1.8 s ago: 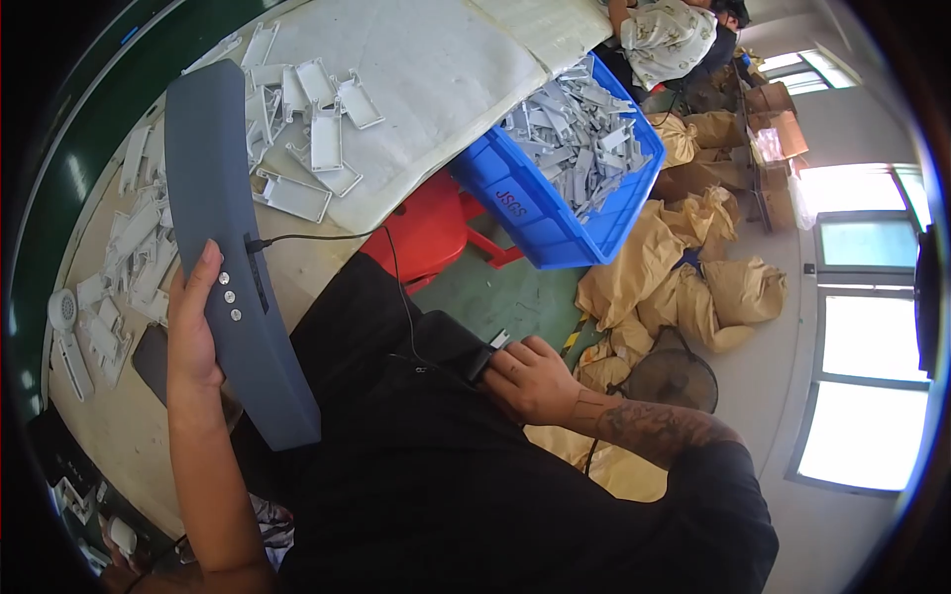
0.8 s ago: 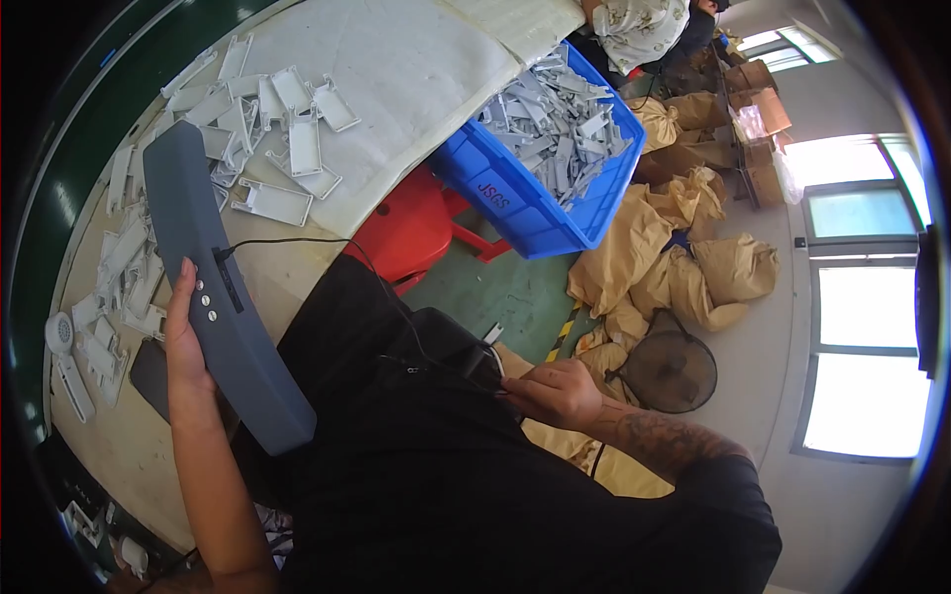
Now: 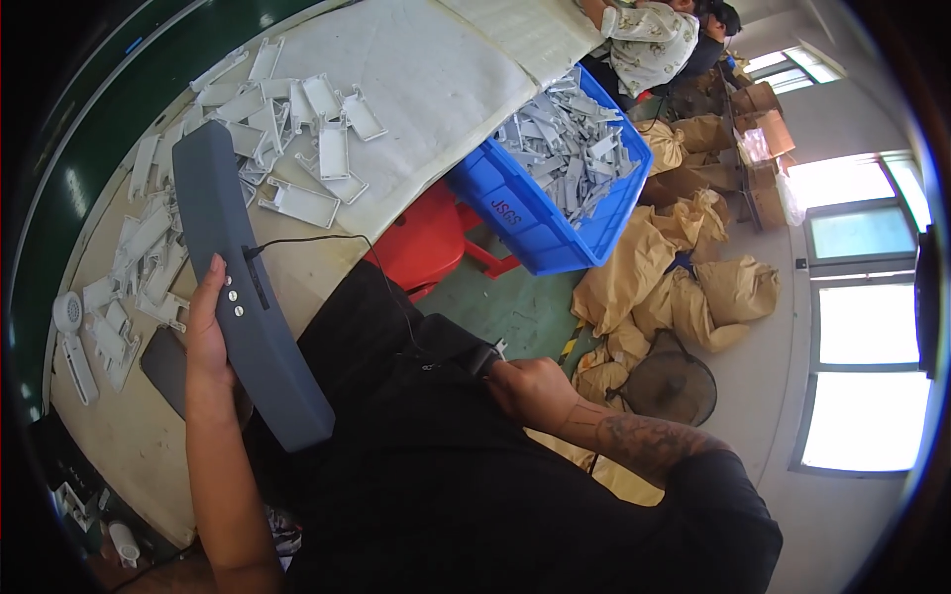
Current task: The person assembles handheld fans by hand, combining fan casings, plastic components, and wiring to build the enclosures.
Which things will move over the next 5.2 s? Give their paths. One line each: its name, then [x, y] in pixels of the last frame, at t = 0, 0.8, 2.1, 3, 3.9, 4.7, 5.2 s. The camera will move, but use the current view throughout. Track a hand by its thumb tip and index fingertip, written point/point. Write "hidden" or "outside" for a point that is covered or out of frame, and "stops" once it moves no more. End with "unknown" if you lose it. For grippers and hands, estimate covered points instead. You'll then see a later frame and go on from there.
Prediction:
long grey speaker bar: [238, 290] [217, 297] [152, 307] [129, 316] [126, 326] [119, 333] [127, 341]
thin black cable: [361, 238] [269, 279] hidden [229, 437] [206, 424] stops
left hand: [215, 254]/[247, 265] [207, 300]/[221, 286] [126, 348]/[166, 282] [121, 398]/[155, 264] [115, 398]/[134, 266] [112, 398]/[136, 274] [111, 396]/[143, 279]
right hand: [491, 387]/[503, 381] [291, 262]/[294, 250] [161, 313]/[203, 312] [207, 421]/[208, 384] [200, 409]/[201, 380] [192, 409]/[182, 397] [193, 414]/[185, 402]

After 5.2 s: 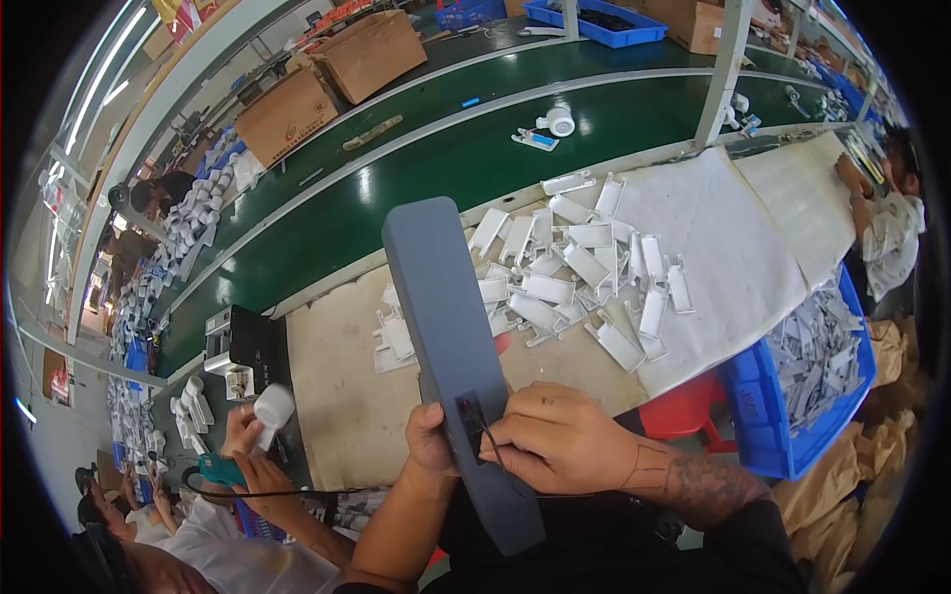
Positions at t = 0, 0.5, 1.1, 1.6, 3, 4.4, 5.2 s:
long grey speaker bar: [456, 371] [453, 369] [453, 366] [464, 370] [570, 347] [715, 322] [694, 430]
thin black cable: [504, 469] [526, 472] [503, 479] [507, 482] [634, 456] hidden hidden
left hand: [430, 401]/[483, 334] [419, 392]/[490, 330] [428, 413]/[500, 336] [437, 413]/[512, 337] [516, 334]/[599, 334] [651, 377]/[648, 334] [456, 363]/[460, 351]
right hand: [492, 453]/[498, 445] [497, 455]/[505, 436] [497, 460]/[518, 442] [504, 461]/[525, 443] [624, 398]/[615, 341] [703, 426]/[743, 363] [681, 446]/[701, 411]

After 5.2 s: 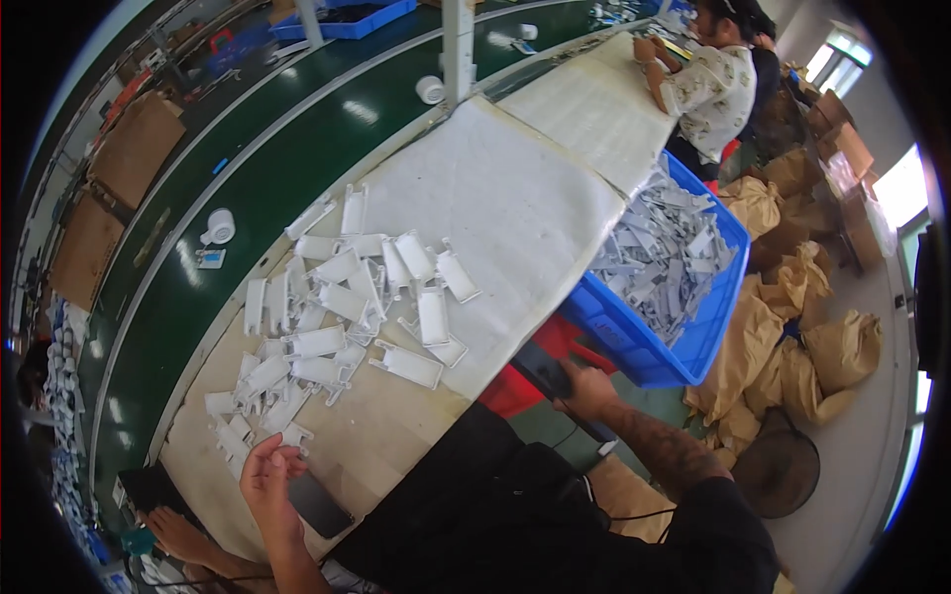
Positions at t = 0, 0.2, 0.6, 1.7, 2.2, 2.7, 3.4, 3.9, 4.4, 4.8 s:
long grey speaker bar: [562, 386] [546, 378] [538, 393] stops
white handheld fan: [215, 236] [215, 236] [215, 236] [141, 321] [143, 455] [148, 491] [184, 497] [205, 488] [194, 489] [197, 482]
white plastic handle cover: hidden hidden hidden hidden hidden hidden hidden hidden [252, 377] [235, 466]
left hand: [277, 454]/[278, 437] [246, 466]/[247, 453] [205, 465]/[209, 463] [217, 445]/[223, 449] [186, 440]/[216, 413] [206, 467]/[220, 453] [265, 487]/[263, 466] [231, 480]/[243, 458] [216, 485]/[223, 468] [217, 481]/[221, 454]
right hand: [559, 404]/[562, 362] [533, 386]/[539, 348] [572, 384]/[571, 364] [181, 303]/[166, 264] [179, 417]/[162, 349] [182, 452]/[152, 383] [206, 480]/[186, 437] [203, 367]/[200, 345] [282, 369]/[276, 363] [257, 465]/[257, 453]

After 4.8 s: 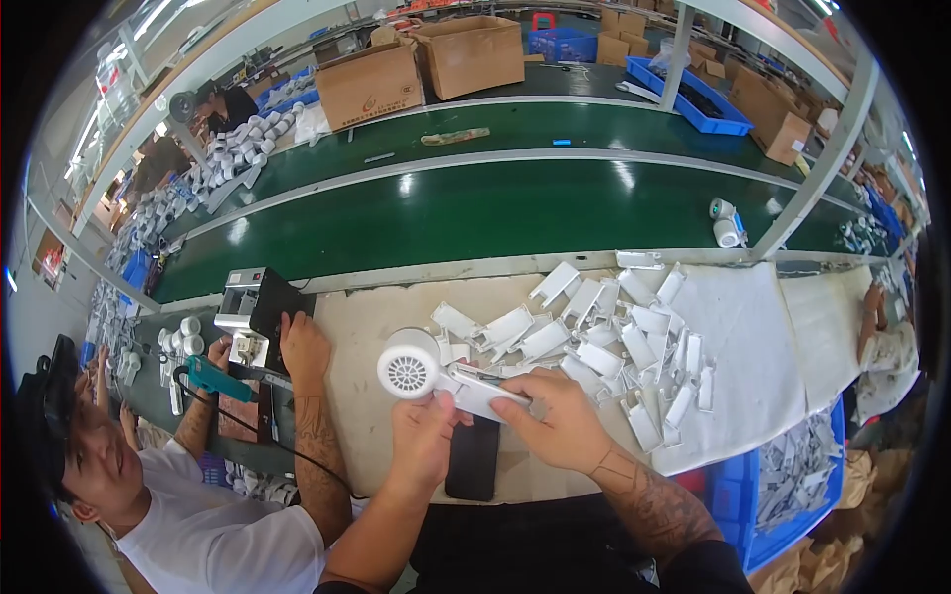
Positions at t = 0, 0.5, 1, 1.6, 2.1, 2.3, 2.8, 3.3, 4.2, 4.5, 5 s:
white handheld fan: [434, 377] [435, 370] [367, 345] [358, 351] stops
white handheld fan: [727, 233] [727, 233] [727, 233] [707, 233] [711, 241] [648, 302] [554, 372] [550, 362] [556, 387] [556, 409] [448, 367]
white plastic handle cover: [484, 395] [478, 401] [363, 383] [351, 379] [351, 379] [351, 379] [351, 379] [351, 379] [351, 379] [351, 379] hidden
left hand: [439, 389]/[456, 368] [447, 387]/[450, 379] [368, 365]/[344, 350] [402, 395]/[406, 420] [410, 395]/[410, 413] [470, 369]/[468, 356] [532, 456]/[519, 361] [493, 396]/[519, 375] [536, 410]/[542, 402] [552, 447]/[556, 432] [453, 373]/[473, 364]
right hand: [500, 409]/[503, 398] [480, 418]/[493, 423] [573, 445]/[587, 450] [692, 241]/[723, 228] [733, 226]/[714, 215] [696, 276]/[649, 293] [590, 354]/[576, 345] [570, 349]/[569, 294] [583, 379]/[562, 317] [565, 407]/[530, 359] [586, 346]/[585, 326]

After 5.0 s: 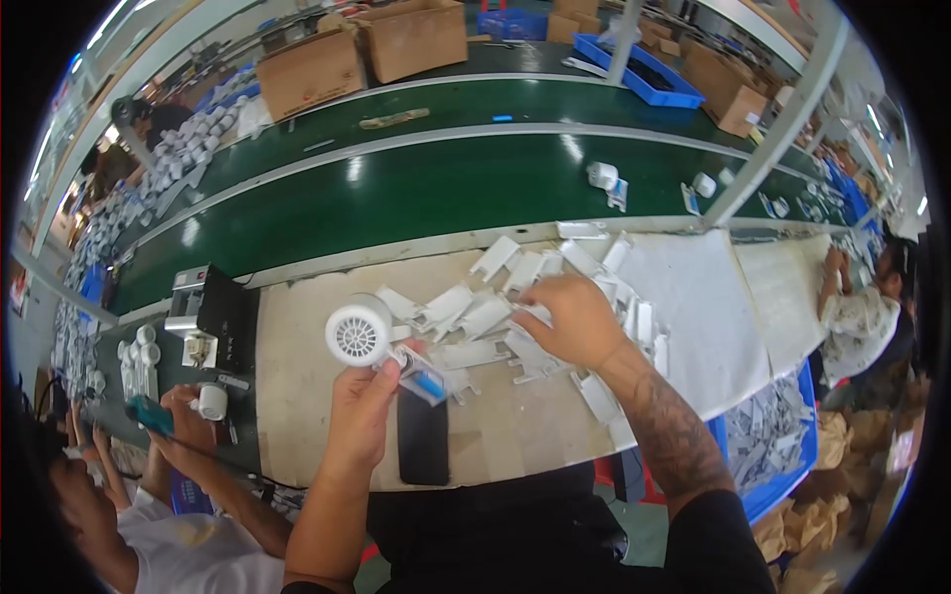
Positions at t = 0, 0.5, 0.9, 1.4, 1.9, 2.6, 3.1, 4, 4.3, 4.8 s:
white handheld fan: [379, 349] [371, 345] [379, 362] [362, 349] [313, 371] [308, 364] stops
white handheld fan: [606, 180] [606, 180] [606, 180] [606, 180] [562, 182] [440, 246] [340, 362] [384, 359] [407, 367] [392, 364]
white plastic handle cover: [532, 313] [493, 358] [438, 367] [406, 387] [314, 402] [307, 396] stops
left hand: [387, 356]/[408, 345] [380, 356]/[399, 348] [417, 372]/[410, 345] [382, 360]/[383, 365] [327, 413]/[306, 396] [396, 357]/[376, 316] [379, 372]/[419, 359] [439, 385]/[451, 366] [452, 384]/[461, 369] [414, 385]/[437, 388]
right hand: [527, 319]/[525, 298] [499, 370]/[501, 358] [443, 378]/[467, 356] [436, 409]/[447, 421] [584, 192]/[553, 165] [470, 264]/[477, 209] [475, 370]/[449, 309] [457, 366]/[450, 286] [465, 353]/[446, 307] [407, 347]/[407, 331]

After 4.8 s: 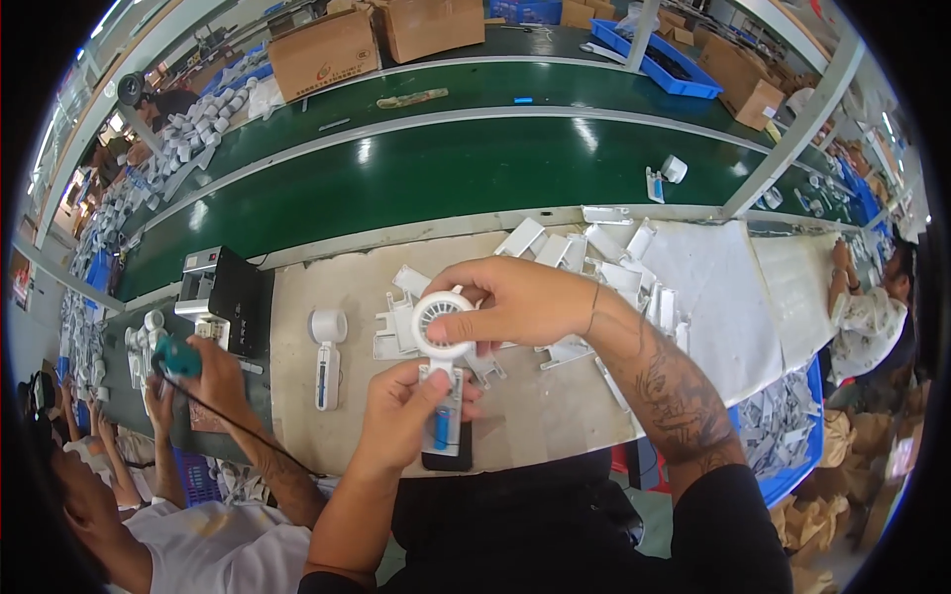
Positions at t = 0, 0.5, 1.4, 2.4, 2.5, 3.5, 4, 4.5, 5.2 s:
white handheld fan: [443, 352] [321, 349] [340, 354] [296, 369] [299, 373] [308, 348] stops
white handheld fan: [669, 174] [669, 174] [669, 174] [636, 172] [632, 175] [608, 189] [439, 344] [436, 344] [446, 372]
white plastic handle cover: hidden [476, 352] [412, 357] [302, 400] [304, 405] [311, 379] stops
left hand: [441, 372]/[463, 374] [344, 359]/[355, 340] [382, 368]/[376, 337] [316, 402]/[297, 390] [316, 406]/[299, 395] [322, 372]/[298, 357] [434, 324]/[495, 334] [475, 365]/[485, 348] [489, 391]/[498, 376]
right hand: [437, 332]/[433, 315] [500, 340]/[468, 314] [425, 366]/[443, 338] [626, 187]/[639, 168] [630, 186]/[644, 161] [616, 202]/[619, 154] [492, 293]/[488, 244] [499, 300]/[495, 238] [470, 334]/[451, 308]

